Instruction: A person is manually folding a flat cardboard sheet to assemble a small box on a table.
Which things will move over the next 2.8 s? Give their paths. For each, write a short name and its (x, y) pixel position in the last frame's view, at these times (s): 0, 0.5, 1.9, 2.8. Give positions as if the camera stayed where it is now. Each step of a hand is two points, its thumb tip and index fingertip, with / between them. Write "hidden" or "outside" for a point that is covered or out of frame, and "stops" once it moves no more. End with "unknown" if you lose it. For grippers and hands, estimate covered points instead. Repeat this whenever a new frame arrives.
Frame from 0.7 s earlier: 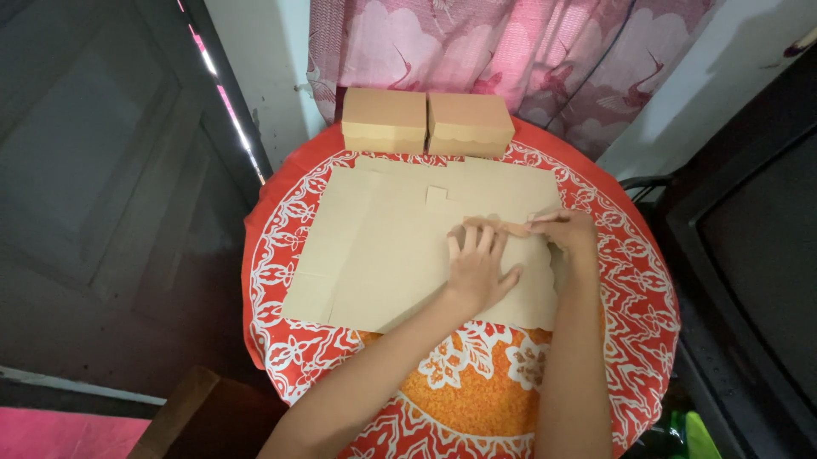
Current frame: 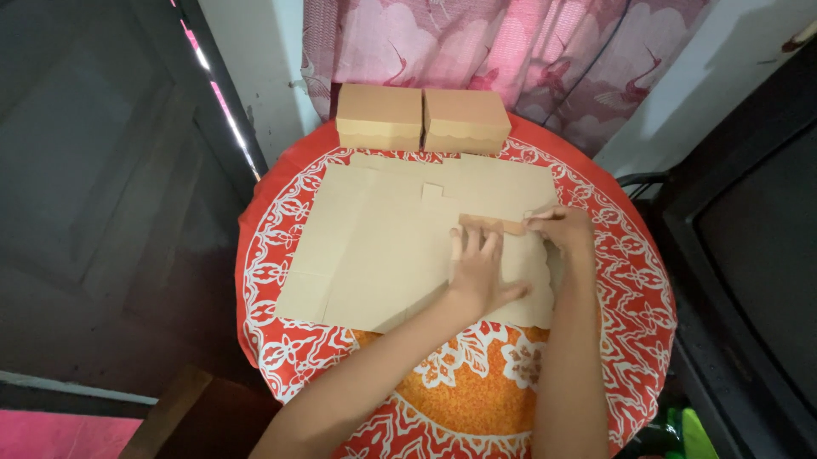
left hand: (528, 289)/(498, 237) (533, 292)/(499, 234) (524, 290)/(495, 237) (521, 273)/(501, 232)
right hand: (522, 225)/(533, 217) (517, 219)/(525, 211) (480, 214)/(488, 208) (524, 230)/(532, 217)

